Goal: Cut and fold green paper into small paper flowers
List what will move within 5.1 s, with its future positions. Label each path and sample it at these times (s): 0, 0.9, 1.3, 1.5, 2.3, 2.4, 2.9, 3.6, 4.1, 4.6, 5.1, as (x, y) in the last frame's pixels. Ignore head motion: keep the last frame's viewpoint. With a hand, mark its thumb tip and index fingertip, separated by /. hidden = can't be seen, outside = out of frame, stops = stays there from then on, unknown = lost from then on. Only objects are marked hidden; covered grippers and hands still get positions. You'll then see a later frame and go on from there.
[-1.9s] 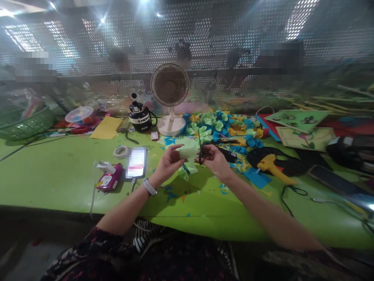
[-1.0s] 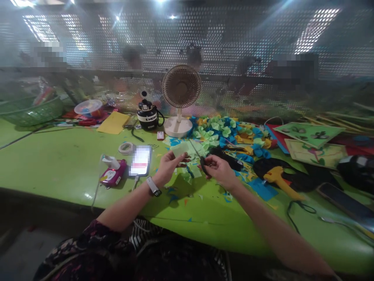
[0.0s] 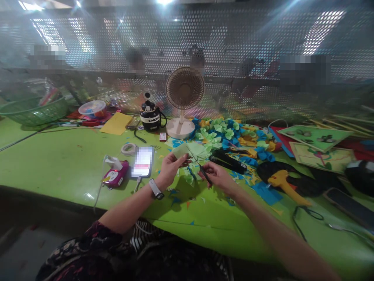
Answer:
black-handled scissors: (201, 167) (201, 167) (201, 167) (201, 168) (201, 167) (201, 167) (200, 169) (202, 169) (211, 166) (211, 170) (212, 173)
light green paper sheet: (181, 151) (182, 151) (182, 151) (181, 151) (182, 152) (182, 153) (184, 159) (180, 158) (174, 153) (174, 152) hidden
left hand: (190, 155)/(188, 154) (189, 156)/(187, 155) (190, 155)/(187, 155) (190, 155)/(187, 155) (191, 157)/(189, 157) (192, 158)/(190, 158) (184, 152)/(187, 147) (178, 150)/(182, 146) (170, 152)/(174, 151) (175, 154)/(177, 151) (178, 157)/(178, 149)
right hand: (195, 176)/(202, 173) (196, 175)/(202, 172) (196, 175)/(204, 174) (196, 175)/(203, 174) (196, 173)/(204, 174) (197, 173)/(204, 174) (195, 174)/(202, 177) (197, 173)/(203, 175) (212, 171)/(218, 173) (215, 174)/(219, 173) (198, 170)/(193, 169)

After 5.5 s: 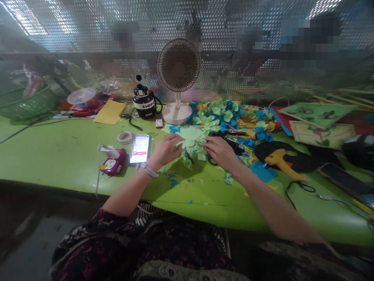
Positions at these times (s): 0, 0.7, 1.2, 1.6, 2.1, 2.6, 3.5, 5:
dark blue pen-like tool: (190, 160) (190, 160) (190, 160) (190, 160) (190, 160) hidden hidden (197, 156)
left hand: (181, 145)/(185, 141) (185, 149)/(188, 148) (186, 151)/(187, 151) (185, 151)/(188, 152) (189, 153)/(190, 147) (191, 151)/(190, 150) (192, 153)/(193, 155) (188, 144)/(186, 145)
right hand: (204, 148)/(200, 147) (204, 148)/(201, 147) (202, 155)/(202, 156) (201, 157)/(202, 156) (200, 153)/(199, 155) (198, 156)/(195, 157) (198, 155)/(196, 156) (198, 161)/(195, 157)

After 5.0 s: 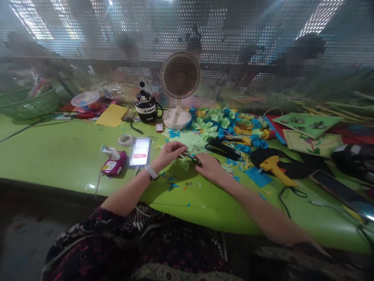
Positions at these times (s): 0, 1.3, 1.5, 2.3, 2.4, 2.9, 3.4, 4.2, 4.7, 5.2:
dark blue pen-like tool: (196, 160) (208, 150) (207, 150) (203, 156) (203, 156) (203, 158) (208, 152) (209, 152) (206, 151) (197, 154)
small light green paper strip: (186, 151) (188, 153) (189, 156) (192, 162) (193, 162) (195, 164) (199, 155) (198, 157) (192, 155) (196, 158)
left hand: (187, 148)/(185, 149) (189, 150)/(187, 152) (190, 152)/(188, 154) (191, 155)/(188, 157) (191, 155)/(188, 157) (193, 157)/(191, 158) (199, 165)/(198, 164) (197, 159)/(195, 162) (192, 153)/(192, 155) (193, 156)/(193, 156)
right hand: (197, 165)/(193, 161) (210, 151)/(206, 148) (206, 155)/(204, 153) (194, 163)/(194, 161) (194, 163)/(195, 162) (193, 163)/(195, 161) (197, 154)/(199, 154) (198, 152)/(199, 153) (206, 146)/(204, 157) (197, 154)/(201, 164)

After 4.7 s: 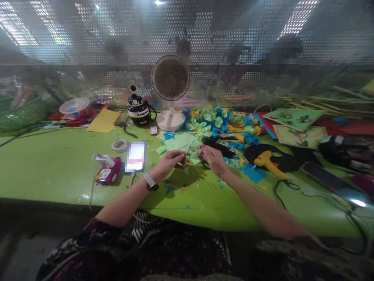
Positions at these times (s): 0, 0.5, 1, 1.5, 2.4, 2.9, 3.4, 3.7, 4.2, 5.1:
dark blue pen-like tool: (201, 151) (192, 155) (192, 156) (202, 160) (202, 160) (201, 159) (201, 160) (201, 160) (201, 161) (196, 163)
right hand: (200, 147)/(200, 157) (193, 155)/(197, 165) (192, 156)/(198, 167) (191, 157)/(200, 167) (192, 158)/(199, 167) (192, 157)/(197, 165) (192, 158)/(196, 164) (191, 159)/(196, 165) (190, 160)/(194, 166) (188, 164)/(186, 161)

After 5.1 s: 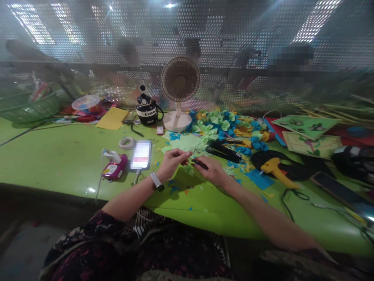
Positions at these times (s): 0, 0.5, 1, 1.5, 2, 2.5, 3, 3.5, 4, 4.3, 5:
small light green paper strip: (192, 160) (193, 159) (194, 157) (194, 158) (193, 158) (194, 158) (193, 158) (182, 152) (193, 157) (193, 158) (195, 156)
left hand: (191, 154)/(188, 158) (192, 155)/(191, 156) (193, 156)/(192, 156) (193, 157)/(191, 157) (193, 156)/(190, 158) (193, 156)/(191, 156) (192, 155)/(188, 157) (185, 146)/(181, 149) (191, 156)/(190, 160) (193, 157)/(192, 161) (193, 155)/(196, 155)
right hand: (193, 166)/(191, 162) (195, 164)/(193, 167) (196, 161)/(192, 161) (195, 162)/(191, 162) (194, 164)/(192, 162) (196, 162)/(192, 162) (195, 163)/(193, 164) (198, 160)/(197, 162) (196, 161)/(194, 161) (194, 165)/(192, 163) (196, 163)/(201, 164)

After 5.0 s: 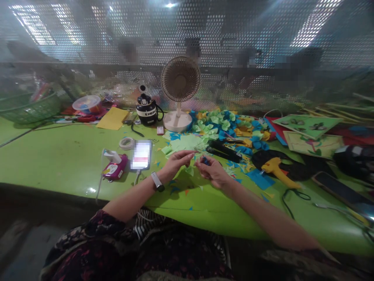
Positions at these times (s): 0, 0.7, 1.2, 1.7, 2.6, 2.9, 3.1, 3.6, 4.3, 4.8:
dark blue pen-like tool: (205, 161) (212, 153) (210, 158) (206, 160) (208, 162) (208, 163) (207, 163) (200, 162) (203, 162) (200, 159)
left hand: (193, 155)/(196, 154) (198, 163)/(199, 161) (194, 156)/(193, 157) (194, 158)/(194, 157) (195, 159)/(193, 159) (195, 160)/(193, 160) (195, 160)/(192, 161) (195, 161)/(192, 162) (191, 155)/(189, 156) (191, 154)/(189, 154)
right hand: (196, 163)/(201, 164) (204, 151)/(203, 152) (206, 149)/(200, 158) (199, 157)/(204, 168) (198, 159)/(205, 170) (198, 159)/(205, 170) (198, 160)/(205, 171) (198, 161)/(199, 173) (195, 163)/(191, 160) (197, 160)/(191, 157)

